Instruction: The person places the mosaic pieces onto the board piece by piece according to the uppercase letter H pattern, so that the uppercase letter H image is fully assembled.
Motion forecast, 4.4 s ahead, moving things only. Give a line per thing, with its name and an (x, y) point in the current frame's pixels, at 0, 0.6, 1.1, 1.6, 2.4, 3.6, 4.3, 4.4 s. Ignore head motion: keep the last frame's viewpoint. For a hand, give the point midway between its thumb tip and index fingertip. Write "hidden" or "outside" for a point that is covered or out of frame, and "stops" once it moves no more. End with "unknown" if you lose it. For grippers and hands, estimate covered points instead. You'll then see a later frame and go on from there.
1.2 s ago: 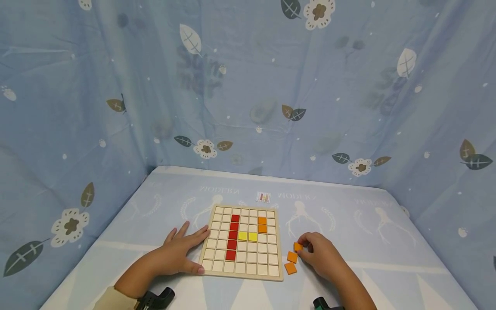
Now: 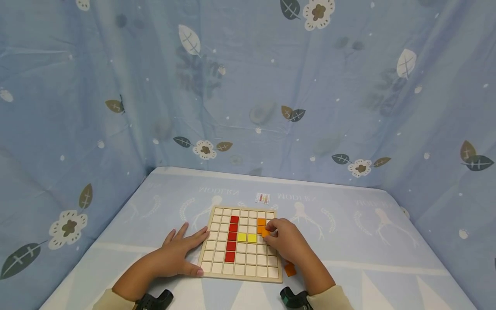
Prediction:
right hand: (262, 236) (259, 238) (258, 240) (261, 238) (275, 246) (289, 265) stops

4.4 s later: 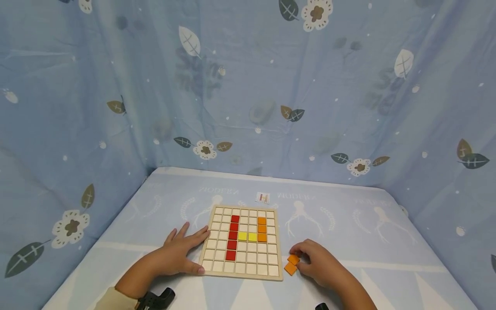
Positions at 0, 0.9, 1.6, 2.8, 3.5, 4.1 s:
orange square mosaic tile: (294, 259) (291, 251) (269, 241) (262, 245) stops
right hand: (290, 260) (290, 255) (267, 244) (260, 248) (260, 249) (263, 246)

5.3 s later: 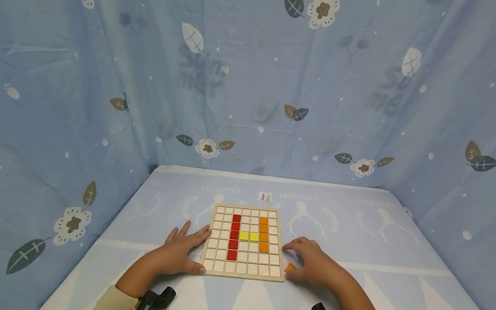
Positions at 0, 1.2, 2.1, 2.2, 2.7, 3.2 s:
orange square mosaic tile: (290, 268) (291, 265) (275, 253) (271, 252) (262, 251) (263, 256)
right hand: (280, 263) (285, 269) (270, 256) (267, 256) (258, 255) (259, 258)

